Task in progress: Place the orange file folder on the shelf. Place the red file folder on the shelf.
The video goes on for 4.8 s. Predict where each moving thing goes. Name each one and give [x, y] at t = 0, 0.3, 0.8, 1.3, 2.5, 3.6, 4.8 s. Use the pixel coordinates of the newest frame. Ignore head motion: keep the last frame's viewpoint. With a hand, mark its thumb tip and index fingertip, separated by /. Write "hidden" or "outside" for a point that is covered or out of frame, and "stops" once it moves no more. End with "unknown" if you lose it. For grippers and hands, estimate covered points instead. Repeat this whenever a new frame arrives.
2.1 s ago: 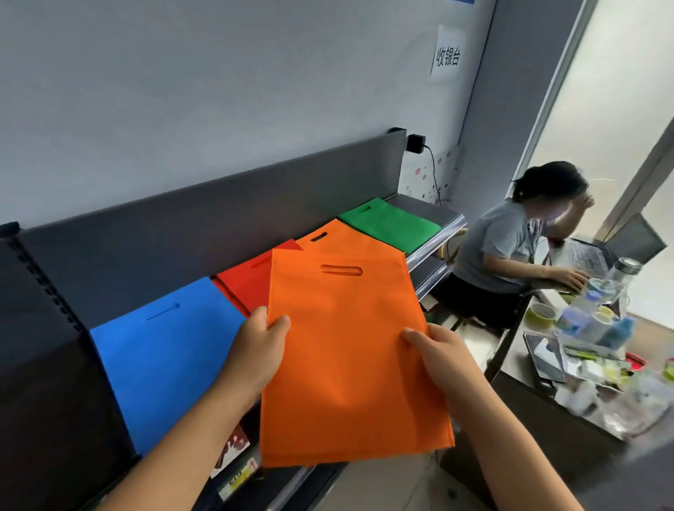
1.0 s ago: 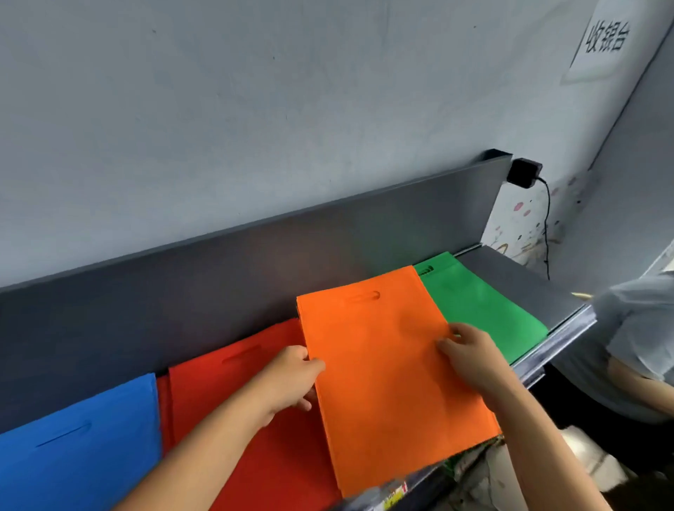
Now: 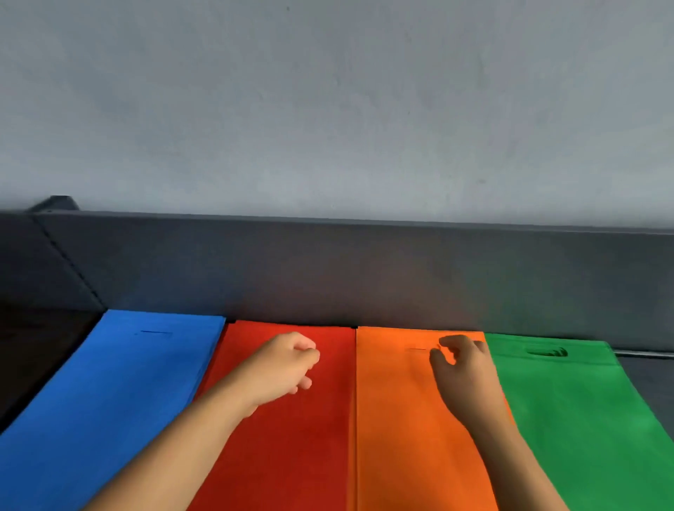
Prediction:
left hand: [315, 352]/[319, 351] [132, 382]/[148, 376] outside outside outside outside outside
right hand: [434, 357]/[440, 346] [280, 365]/[276, 358] outside outside outside outside outside

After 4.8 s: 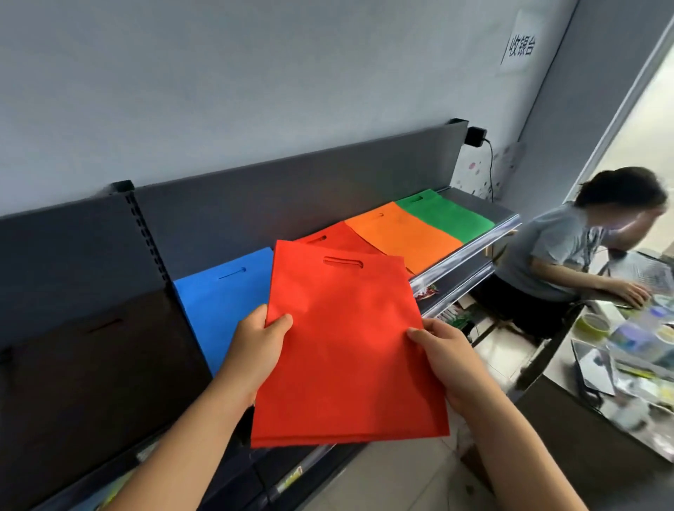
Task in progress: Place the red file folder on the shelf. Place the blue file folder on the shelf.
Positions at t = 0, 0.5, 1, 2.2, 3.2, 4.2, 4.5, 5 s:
red flat bags (file folder): [345, 342] [352, 292] [348, 266] [274, 268] stops
left hand: [288, 314]/[294, 319] [295, 281]/[297, 286] [299, 274]/[299, 272] [269, 300]/[263, 287] outside outside outside outside
right hand: [410, 332]/[403, 332] [395, 275]/[395, 276] [379, 250]/[380, 246] [334, 256]/[327, 247] [53, 423]/[46, 419] outside outside outside

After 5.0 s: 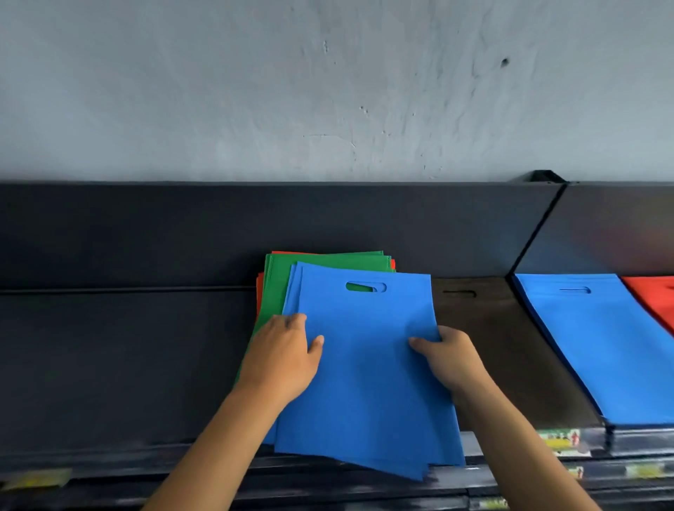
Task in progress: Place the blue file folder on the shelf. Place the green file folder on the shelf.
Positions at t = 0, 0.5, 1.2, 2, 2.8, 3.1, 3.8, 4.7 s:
blue flat bags (file folder): [363, 367] [373, 362] [386, 367] [419, 368] [609, 348] [616, 354] [605, 351] [610, 343]
left hand: [319, 333]/[300, 314] [319, 332]/[310, 315] [307, 349]/[324, 336] [359, 338]/[377, 313] [581, 325]/[578, 308] [581, 324]/[580, 325] [569, 310]/[540, 296] [384, 312]/[367, 295]
right hand: [413, 338]/[410, 341] [429, 331]/[431, 327] [437, 337]/[442, 316] [482, 345]/[496, 313] [668, 328]/[658, 299] [673, 335]/[669, 315] [668, 321]/[658, 303] [480, 322]/[473, 307]

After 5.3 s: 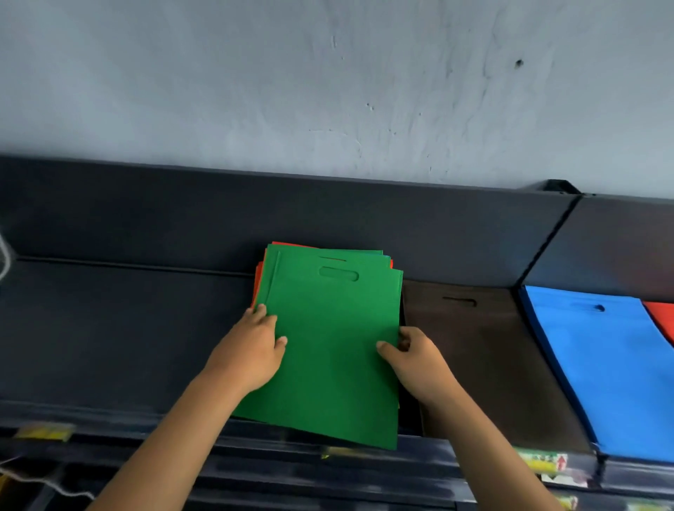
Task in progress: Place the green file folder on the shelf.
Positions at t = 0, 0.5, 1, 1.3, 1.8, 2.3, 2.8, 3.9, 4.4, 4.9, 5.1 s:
green flat bags (file folder): [329, 342] [353, 353] [356, 358] [364, 362] [426, 356] outside outside outside outside outside outside
left hand: [284, 334]/[271, 306] [283, 334]/[277, 310] [296, 325]/[298, 310] [299, 311]/[292, 299] [388, 302]/[394, 299] [653, 368]/[670, 370] outside outside outside outside outside
right hand: [378, 340]/[389, 331] [405, 342]/[405, 342] [411, 341]/[408, 343] [414, 345]/[416, 342] [511, 353]/[504, 358] outside outside outside outside outside outside

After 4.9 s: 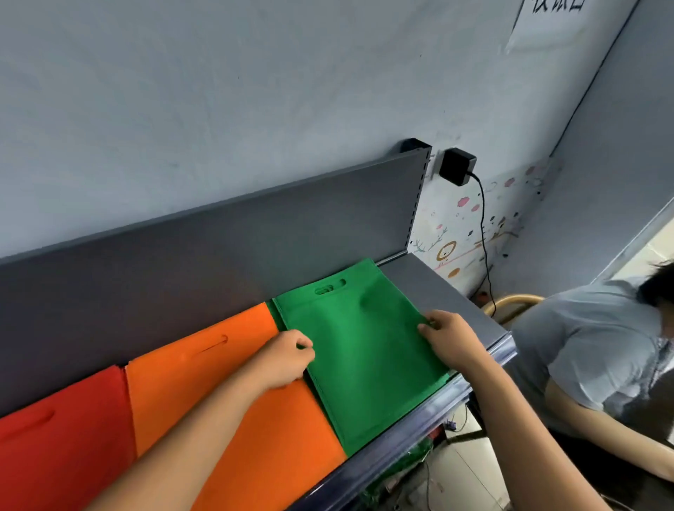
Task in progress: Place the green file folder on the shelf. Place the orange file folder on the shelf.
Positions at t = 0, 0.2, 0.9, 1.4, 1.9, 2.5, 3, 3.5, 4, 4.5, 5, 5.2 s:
left hand: [310, 349]/[313, 346] [305, 347]/[309, 350] [180, 380]/[190, 384] outside unknown
right hand: [420, 325]/[420, 333] [417, 327]/[419, 337] [276, 343]/[277, 334] outside unknown

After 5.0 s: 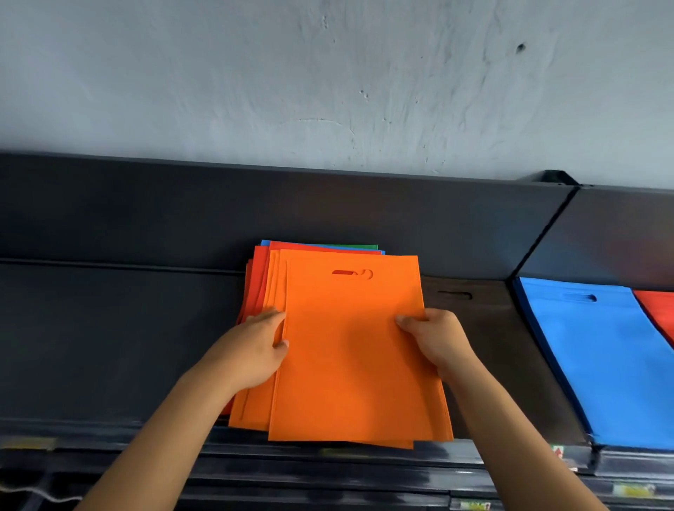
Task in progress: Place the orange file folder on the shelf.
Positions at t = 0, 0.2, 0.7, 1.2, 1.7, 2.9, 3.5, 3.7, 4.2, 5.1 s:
orange flat bags (file folder): [353, 346] [354, 345] [358, 345] [358, 349] [359, 359] [561, 393] outside outside outside outside
left hand: [289, 337]/[284, 303] [288, 336]/[279, 307] [285, 340]/[276, 310] [285, 339]/[268, 309] [293, 337]/[271, 307] [492, 342]/[499, 341] outside outside outside outside
right hand: [399, 314]/[401, 326] [406, 312]/[409, 326] [415, 313]/[420, 321] [412, 322]/[416, 331] [407, 325]/[415, 327] [656, 405]/[642, 401] outside outside outside outside

